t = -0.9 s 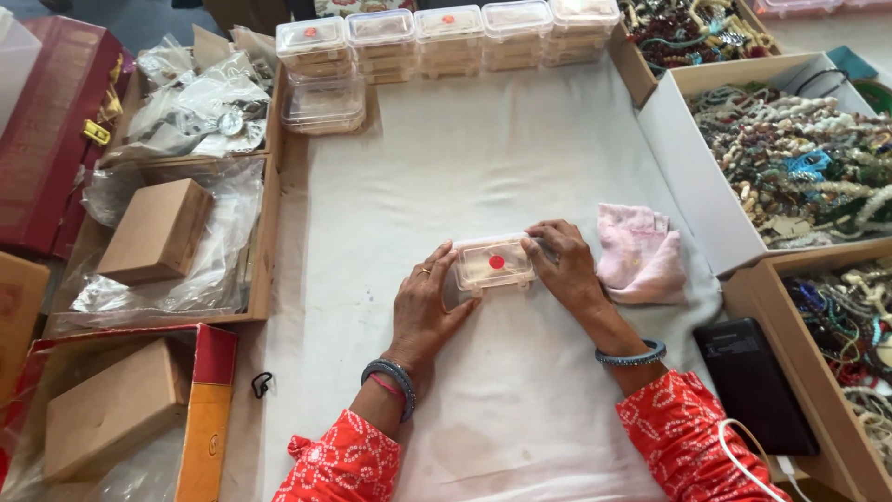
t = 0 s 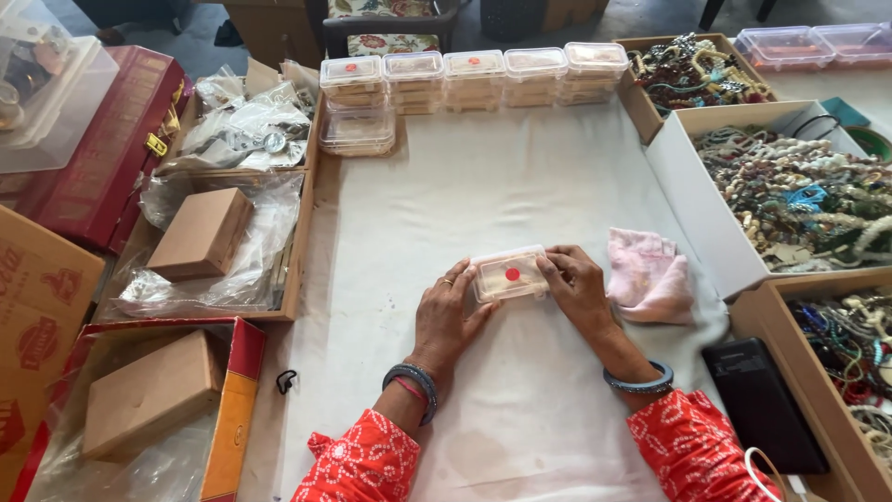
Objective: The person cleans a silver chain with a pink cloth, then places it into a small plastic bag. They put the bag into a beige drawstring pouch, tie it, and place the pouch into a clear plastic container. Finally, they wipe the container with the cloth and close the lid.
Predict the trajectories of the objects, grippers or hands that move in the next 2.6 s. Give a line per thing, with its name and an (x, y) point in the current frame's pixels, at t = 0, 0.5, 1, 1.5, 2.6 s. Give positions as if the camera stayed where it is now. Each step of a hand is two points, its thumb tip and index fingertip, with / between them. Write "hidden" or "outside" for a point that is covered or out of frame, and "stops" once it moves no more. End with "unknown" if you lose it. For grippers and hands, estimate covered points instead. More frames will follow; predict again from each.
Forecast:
small clear plastic container with red dot sticker: (510, 276) (509, 274) (516, 271) (515, 217) (366, 76)
left hand: (496, 307)/(474, 269) (497, 306)/(471, 268) (489, 293)/(467, 267) (486, 301)/(478, 282) (480, 313)/(480, 310)
right hand: (541, 260)/(543, 258) (534, 267)/(536, 250) (539, 265)/(541, 250) (543, 219)/(543, 211) (383, 69)/(392, 75)

